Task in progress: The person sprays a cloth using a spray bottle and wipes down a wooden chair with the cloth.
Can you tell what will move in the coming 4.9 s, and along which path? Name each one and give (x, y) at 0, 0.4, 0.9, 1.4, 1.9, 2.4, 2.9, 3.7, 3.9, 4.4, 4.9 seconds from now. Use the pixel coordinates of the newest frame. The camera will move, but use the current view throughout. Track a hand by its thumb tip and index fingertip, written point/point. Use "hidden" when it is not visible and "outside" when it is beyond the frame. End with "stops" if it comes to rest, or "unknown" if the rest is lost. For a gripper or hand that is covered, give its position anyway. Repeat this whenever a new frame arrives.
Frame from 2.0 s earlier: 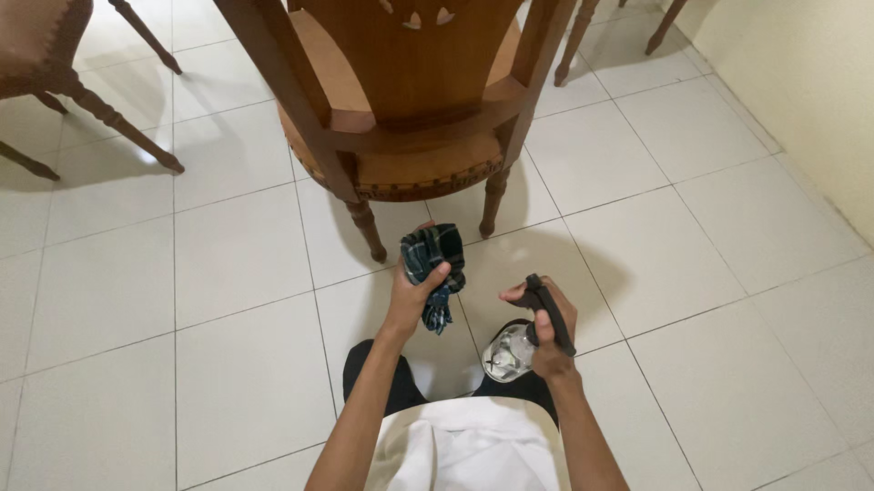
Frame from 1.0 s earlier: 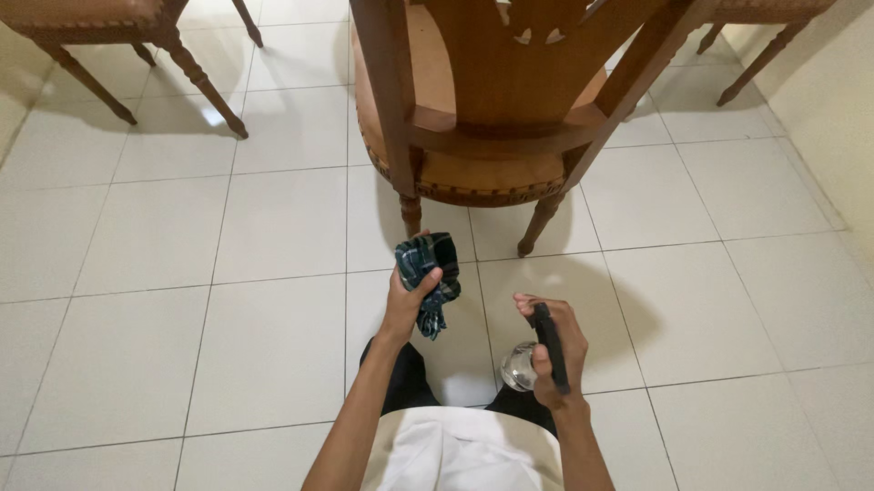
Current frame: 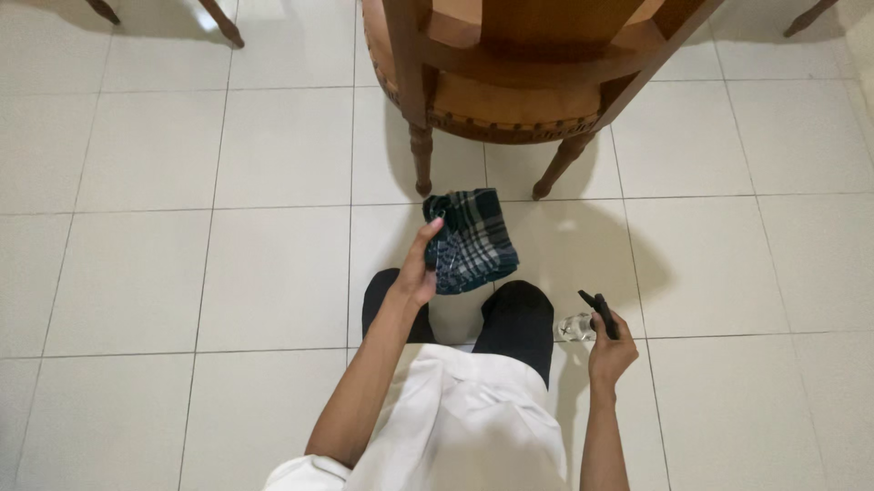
dark green plaid cloth: (470, 241) (469, 242) (491, 242) (543, 217) (565, 173) (715, 47) outside outside outside outside outside
left hand: (438, 219)/(456, 218) (433, 230)/(464, 217) (475, 234)/(476, 191) (514, 181)/(529, 145) (548, 86)/(565, 64) (530, 15)/outside outside outside outside outside outside
right hand: (596, 315)/(604, 309) (596, 322)/(604, 318) (607, 312)/(632, 306) (627, 199)/(565, 189) (584, 168)/(569, 140) (755, 70)/(722, 25) (826, 25)/outside outside outside outside outside

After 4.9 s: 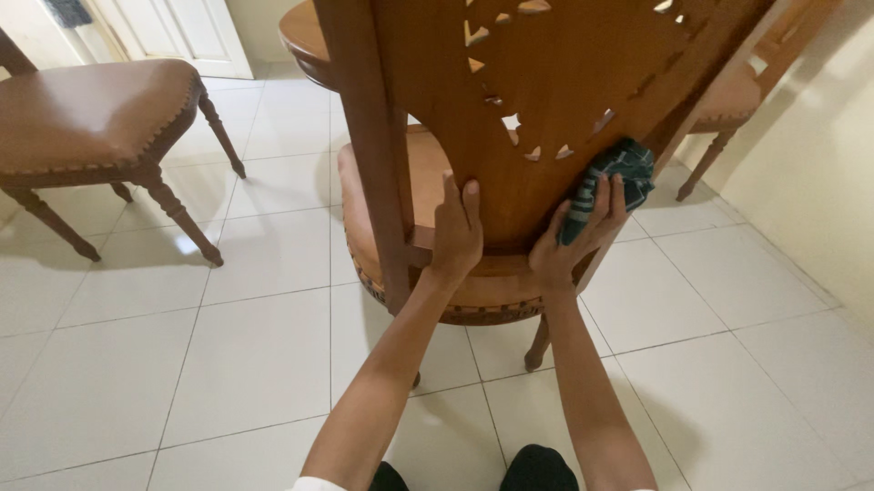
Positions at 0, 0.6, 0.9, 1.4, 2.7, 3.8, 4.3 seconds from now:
dark green plaid cloth: (609, 184) (637, 127) outside outside outside outside outside
left hand: (472, 181)/(468, 171) (465, 167)/(440, 146) (408, 99)/(401, 60) (386, 16)/outside (357, 20)/outside (354, 26)/outside (329, 25)/outside
right hand: (570, 200)/(603, 175) (592, 160)/(635, 124) (611, 29)/outside outside outside outside (331, 4)/outside

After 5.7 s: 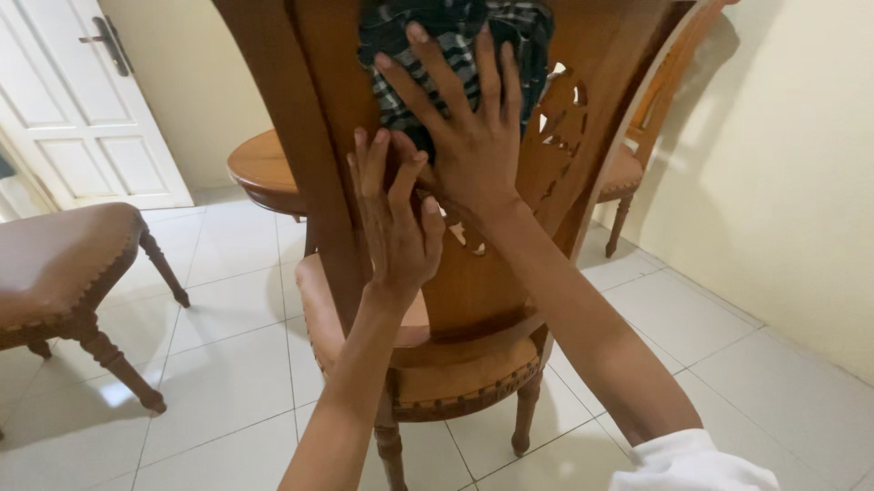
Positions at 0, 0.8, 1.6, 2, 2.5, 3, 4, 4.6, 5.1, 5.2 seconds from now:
dark green plaid cloth: (456, 65) (615, 51) (636, 59) (608, 100) (571, 179) (602, 97) (585, 161) (533, 179) (555, 127) (550, 116)
left hand: (428, 194)/(416, 151) (475, 193)/(480, 163) (474, 191)/(479, 155) (472, 190)/(475, 151) (469, 189)/(472, 149) (477, 197)/(480, 157) (473, 212)/(482, 170) (453, 215)/(465, 180) stops
right hand: (394, 115)/(383, 56) (568, 79)/(615, 24) (609, 50)/(665, 14) (578, 104)/(630, 62) (542, 181)/(588, 149) (561, 112)/(613, 70) (565, 171)/(603, 133) (472, 216)/(499, 165) (491, 134)/(542, 93) (483, 117)/(542, 80)

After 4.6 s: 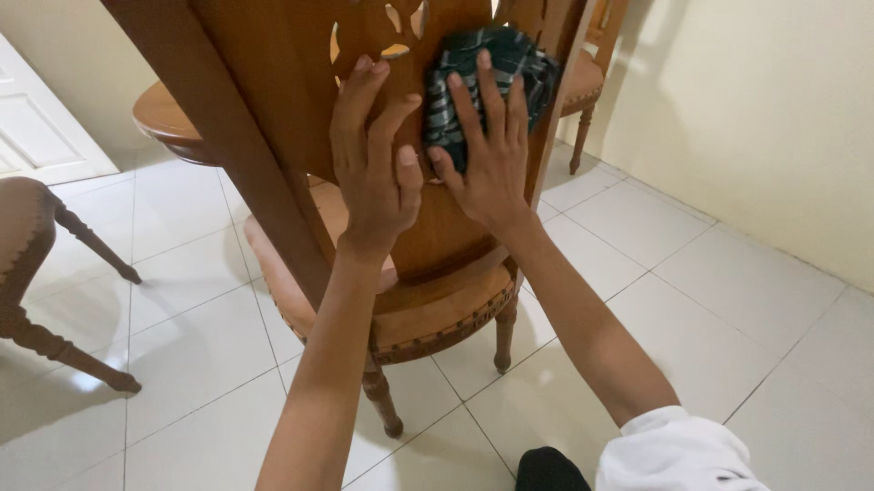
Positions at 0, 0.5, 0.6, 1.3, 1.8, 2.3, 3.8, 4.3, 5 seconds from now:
dark green plaid cloth: (489, 93) (509, 25) (503, 10) outside outside outside (354, 90) (376, 176) (413, 114)
left hand: (401, 142)/(410, 98) (395, 136)/(408, 101) (394, 138)/(405, 99) (394, 145)/(399, 106) (399, 149)/(408, 117) (401, 153)/(402, 116) (255, 178)/(227, 141) (238, 176)/(253, 159) (240, 206)/(224, 176)
right hand: (425, 143)/(449, 78) (436, 40)/outside (425, 18)/outside (444, 22)/outside outside outside (295, 135)/(272, 69) (335, 213)/(317, 176) (366, 161)/(352, 103)

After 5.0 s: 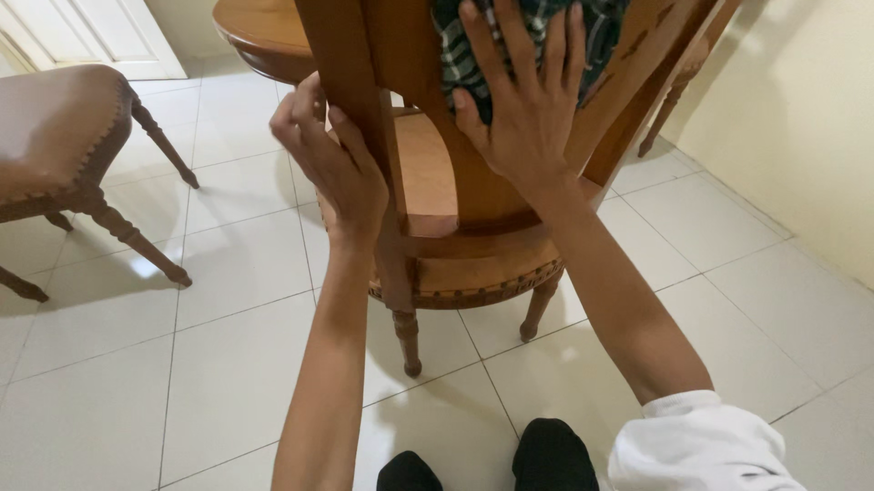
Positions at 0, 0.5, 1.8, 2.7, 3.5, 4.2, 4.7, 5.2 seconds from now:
dark green plaid cloth: (527, 44) (565, 54) outside (532, 23) outside (667, 23) (706, 17) (742, 12)
left hand: (334, 115)/(322, 80) (480, 215)/(445, 165) stops
right hand: (463, 90)/(464, 21) (501, 48)/(538, 0) outside (458, 69)/outside outside (654, 22)/outside unknown

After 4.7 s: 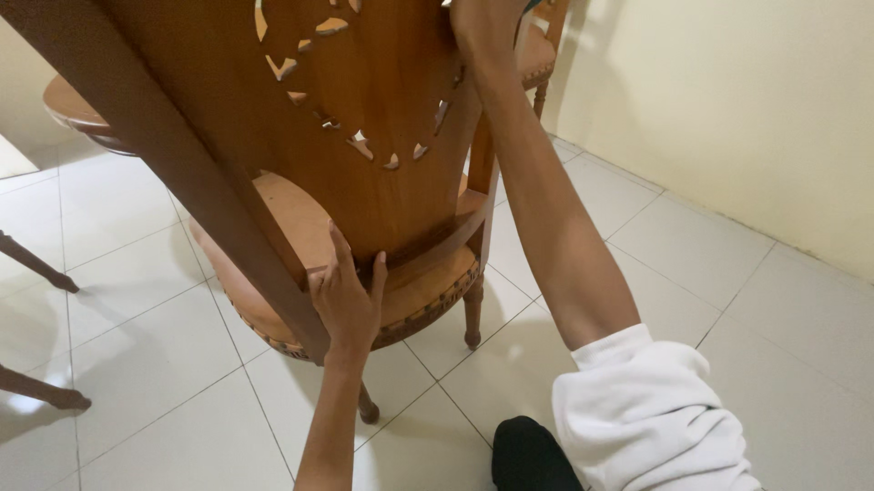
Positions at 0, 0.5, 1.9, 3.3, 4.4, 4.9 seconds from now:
dark green plaid cloth: (517, 44) (546, 35) outside outside (452, 5) (384, 11)

